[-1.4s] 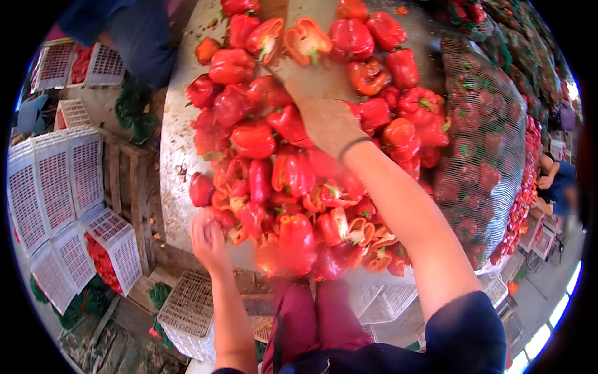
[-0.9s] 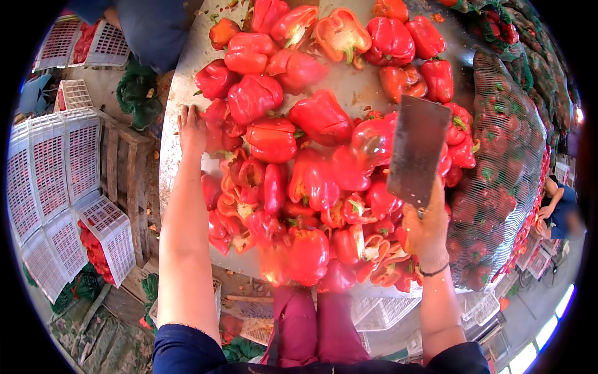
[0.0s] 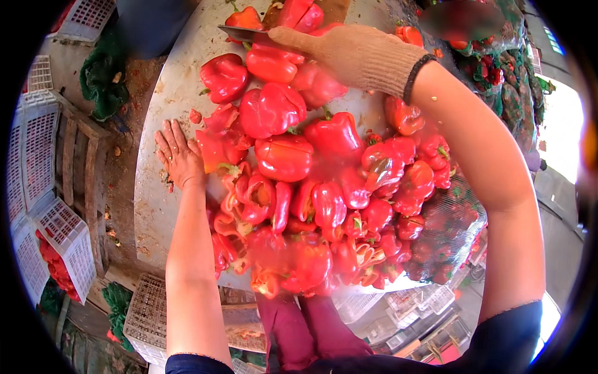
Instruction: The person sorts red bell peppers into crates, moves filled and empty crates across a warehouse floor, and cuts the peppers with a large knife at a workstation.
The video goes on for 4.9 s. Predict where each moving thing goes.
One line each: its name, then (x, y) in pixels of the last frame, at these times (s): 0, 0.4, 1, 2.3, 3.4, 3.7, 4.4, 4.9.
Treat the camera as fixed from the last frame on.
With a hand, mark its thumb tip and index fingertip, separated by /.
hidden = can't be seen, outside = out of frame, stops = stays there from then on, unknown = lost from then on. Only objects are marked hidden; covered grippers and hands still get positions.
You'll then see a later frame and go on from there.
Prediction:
large cleaver knife: (250, 36) (221, 40) (226, 41) outside outside outside (298, 70) (306, 82)
plump red bell pepper: (273, 62) (273, 62) (248, 56) stops
red bell pepper with green stem: hidden hidden hidden outside outside outside (336, 85) (356, 108)
split red bell pepper: (301, 14) (301, 14) (301, 14) (301, 14) (301, 14) (301, 14) (295, 95) (292, 106)
pepper half with pale interior: (367, 59) (367, 59) (367, 59) (367, 59) (367, 59) (367, 59) (383, 120) hidden
left hand: (186, 141)/(173, 122) (195, 143)/(179, 122) (191, 146)/(174, 126) (192, 153)/(174, 132) (191, 155)/(175, 133) unknown
right hand: (316, 59)/(287, 45) (285, 53)/(244, 41) (288, 68)/(255, 46) outside (388, 1)/outside outside (358, 76)/(336, 66) (365, 94)/(345, 83)

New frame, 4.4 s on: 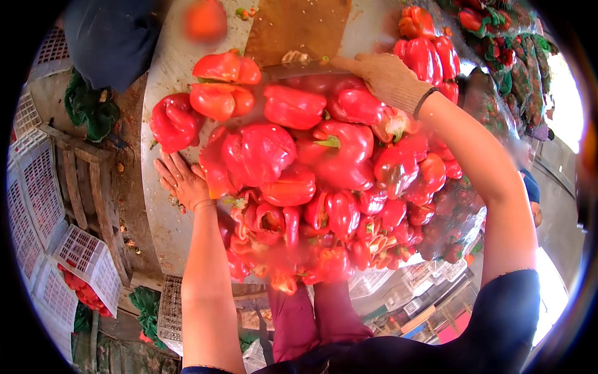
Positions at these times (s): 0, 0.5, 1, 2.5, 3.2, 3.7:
large cleaver knife: (294, 71) (305, 87) (421, 16) hidden hidden hidden
orange-red bell pepper: (417, 23) (417, 23) (413, 23) (425, 69) (360, 266) (357, 307)
red bell pepper with green stem: (341, 98) (364, 117) (341, 129) (341, 129) hidden hidden
split red bell pepper: (294, 106) (293, 119) (277, 107) (277, 107) hidden hidden
red bell pepper: (446, 57) (446, 57) (441, 55) (403, 97) hidden hidden
left hand: (191, 164)/(171, 150) (199, 159)/(173, 146) (189, 163)/(165, 152) (189, 157)/(164, 145) (314, 290)/(308, 260) (361, 325)/(362, 314)
right hand: (363, 73)/(336, 62) (372, 95)/(349, 82) (453, 47)/(441, 26) (438, 70)/(448, 52) (363, 293)/(378, 264) (360, 322)/(378, 304)

